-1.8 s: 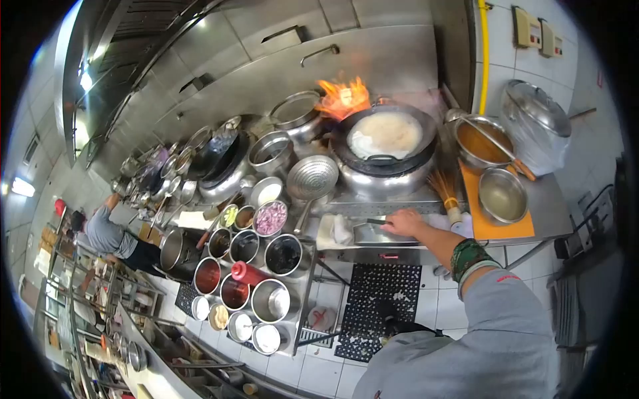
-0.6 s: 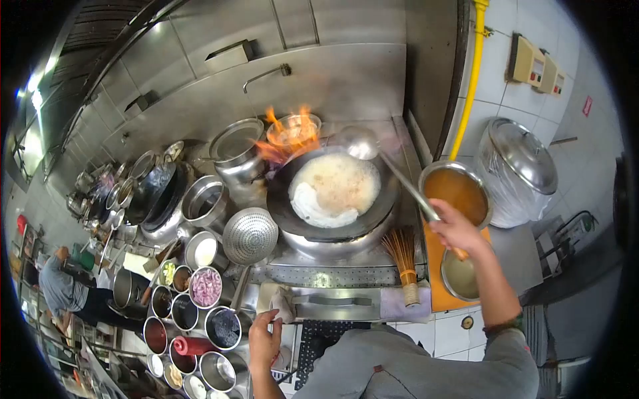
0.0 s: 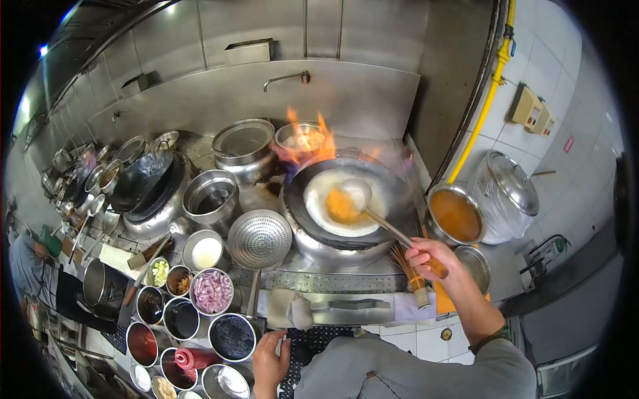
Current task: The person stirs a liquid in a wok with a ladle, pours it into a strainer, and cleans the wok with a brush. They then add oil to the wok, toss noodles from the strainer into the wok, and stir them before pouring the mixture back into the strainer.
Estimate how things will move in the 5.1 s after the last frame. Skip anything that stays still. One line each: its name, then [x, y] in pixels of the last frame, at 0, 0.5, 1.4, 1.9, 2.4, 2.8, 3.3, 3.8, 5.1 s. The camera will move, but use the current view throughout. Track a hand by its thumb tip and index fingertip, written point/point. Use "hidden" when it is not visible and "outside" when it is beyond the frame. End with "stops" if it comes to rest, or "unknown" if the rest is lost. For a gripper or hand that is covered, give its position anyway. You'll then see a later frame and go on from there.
long steel ladle with wooden grip: [384, 224] [415, 215] [380, 195] [402, 221] [427, 239] [411, 228] [401, 200] [411, 206] [320, 143]
left hand: [287, 342]/[284, 334] [271, 333]/[270, 326] [302, 325]/[301, 317] [326, 344]/[324, 336] [299, 391]/[297, 386] [293, 389]/[289, 385] [295, 381]/[290, 376] [279, 391]/[276, 387] [236, 385]/[233, 379]
right hand: [416, 244]/[411, 241] [476, 256]/[463, 232] [422, 230]/[408, 210] [447, 253]/[430, 234] [473, 278]/[462, 256] [448, 260]/[437, 240] [418, 239]/[416, 223] [423, 249]/[423, 234] [348, 178]/[345, 163]

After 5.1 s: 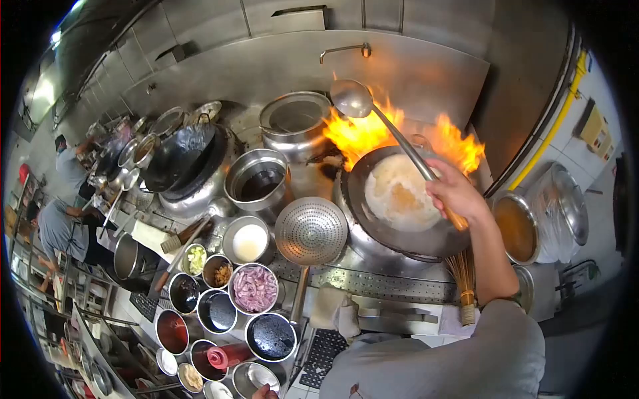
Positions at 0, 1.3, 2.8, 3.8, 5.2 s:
long steel ladle with wooden grip: [399, 138] [455, 240] hidden [514, 240] [486, 176]
black two-handled wok: [409, 201] [409, 201] [409, 201] [409, 201] [419, 213]
gray cloth: [346, 318] [346, 318] [346, 318] [344, 308] [412, 291]
left hand: [271, 393]/[268, 386] [254, 391]/[251, 381] unknown
right hand: [430, 187]/[425, 165] [461, 279]/[461, 263] unknown

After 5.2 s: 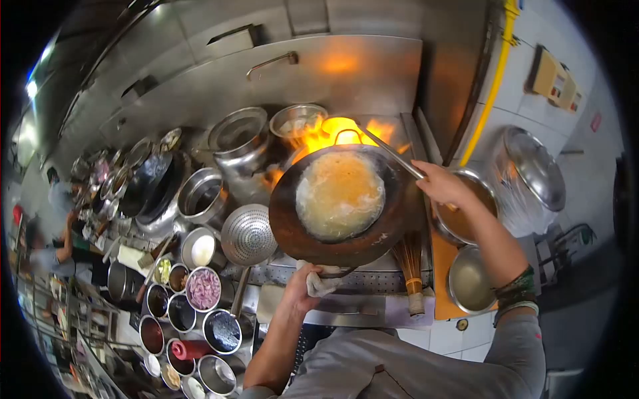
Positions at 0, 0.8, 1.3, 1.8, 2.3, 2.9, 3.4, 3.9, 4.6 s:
long steel ladle with wooden grip: [394, 156] [329, 152] [299, 150] [271, 140] [258, 112] [267, 122] [230, 143] [284, 139] [409, 196]
black two-handled wok: [339, 205] [314, 223] [301, 224] [291, 215] [312, 188] [321, 190] [326, 190] [326, 190] [336, 188]
gray cloth: [319, 281] [291, 313] [282, 311] [271, 304] [305, 299] [329, 251] [273, 299] [280, 303] [280, 303]
left hand: [318, 267]/[328, 262] [283, 301]/[300, 294] [272, 300]/[292, 293] [261, 294]/[282, 285] [292, 288]/[317, 274] [328, 238]/[332, 239] [280, 295]/[276, 292] [316, 271]/[298, 247] [347, 250]/[338, 248]
right hand: [423, 183]/[417, 165] [392, 175]/[374, 149] [362, 163]/[342, 139] [317, 133]/[302, 126] [311, 79]/[287, 81] [289, 147]/[294, 132] [240, 136]/[244, 136] [305, 141]/[310, 144] [459, 228]/[445, 220]

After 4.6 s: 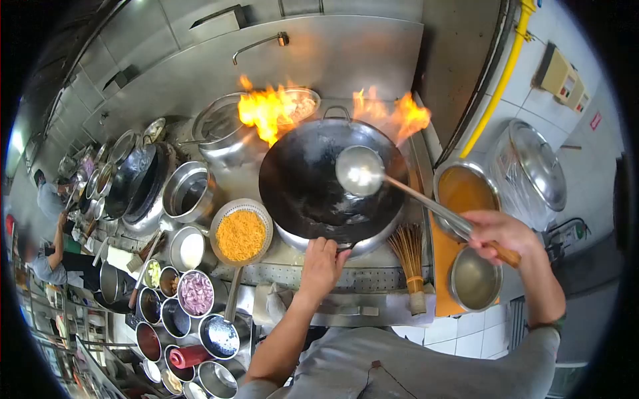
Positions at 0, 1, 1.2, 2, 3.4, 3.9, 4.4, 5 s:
long steel ladle with wooden grip: [419, 199] [209, 141] [199, 148] [270, 249] [227, 132] [217, 134] [230, 215] [261, 272]
perforated steel strainer with handle: [242, 233] [243, 242] [238, 240] [240, 233] [213, 229] [231, 241] [238, 237] [237, 237]
left hand: [347, 252]/[337, 250] [246, 292]/[253, 293] [248, 290]/[250, 295] [246, 282]/[252, 282] [235, 327]/[237, 313] [247, 310]/[251, 303] [245, 286]/[253, 286] [243, 293]/[248, 294]
right hand: [474, 237]/[457, 225] [217, 132]/[221, 133] [213, 142]/[217, 142] [309, 269]/[303, 266] [250, 168]/[249, 151] [226, 128]/[229, 129] [252, 222]/[254, 226] [294, 310]/[291, 289]

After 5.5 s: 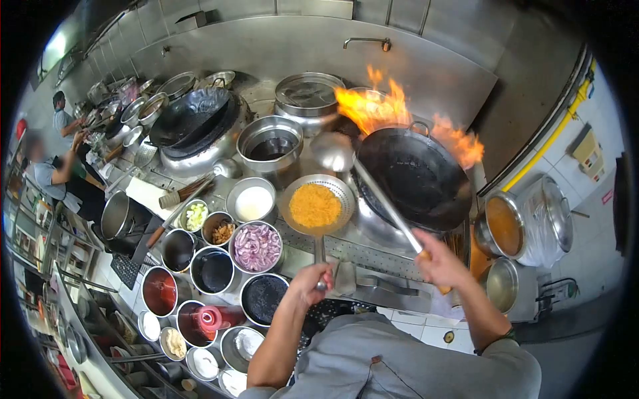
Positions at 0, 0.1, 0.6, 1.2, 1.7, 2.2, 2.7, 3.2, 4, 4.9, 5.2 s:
long steel ladle with wooden grip: [381, 199] [394, 170] [366, 100] [340, 101] [366, 180] [380, 225] [367, 231] [418, 145] [341, 103] [359, 194] [368, 224]
perforated steel strainer with handle: [316, 205] [322, 205] [314, 178] [314, 203] [313, 201] [313, 202] [313, 200] [327, 183] [319, 201] [312, 201] [311, 200]
left hand: [330, 262]/[329, 268] [334, 275]/[331, 277] [339, 279]/[334, 272] [331, 276]/[331, 275] [326, 258]/[321, 263] [323, 256]/[321, 260] [324, 253]/[324, 259] [342, 289]/[337, 287] [339, 288]/[336, 288] [317, 253]/[321, 257] [317, 254]/[320, 258]
right hand: [416, 261]/[414, 232] [428, 233]/[426, 204] [379, 127]/[374, 115] [353, 100]/[355, 100] [390, 191]/[387, 194] [403, 273]/[398, 252] [393, 275]/[391, 253] [445, 225]/[443, 193] [346, 125]/[346, 119] [386, 214]/[386, 215] [396, 265]/[390, 246]

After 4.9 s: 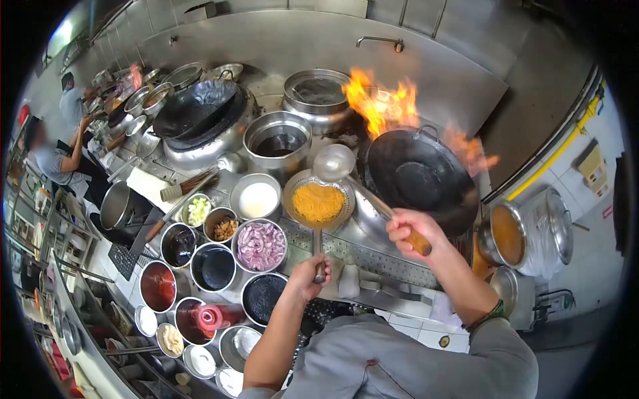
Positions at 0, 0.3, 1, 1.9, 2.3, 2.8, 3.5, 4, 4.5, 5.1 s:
long steel ladle with wooden grip: [370, 198] [377, 228] [373, 168] [388, 99] [460, 169] [507, 221] [523, 225] stops
perforated steel strainer with handle: [318, 200] [318, 200] [322, 198] [325, 196] [328, 171] [324, 200] stops
bamboo wok brush: [456, 271] [456, 271] [456, 271] [456, 271] [456, 271] [456, 271] [461, 266] [467, 201] [444, 181] [449, 182]
left hand: [322, 255]/[326, 259] [323, 256]/[325, 260] [323, 261]/[326, 262] [340, 264]/[336, 266] [327, 267]/[325, 264] [319, 262]/[318, 264] [438, 241]/[433, 238] [431, 240]/[426, 238] [442, 243]/[437, 240] [437, 241]/[433, 238]
right hand: [397, 219]/[397, 221] [403, 271]/[397, 251] [406, 227]/[404, 198] [419, 103]/[418, 104] [480, 182]/[482, 183] [511, 278]/[518, 254] [453, 299]/[464, 286] [484, 241]/[483, 218] [459, 199]/[454, 194] [465, 197]/[459, 190]

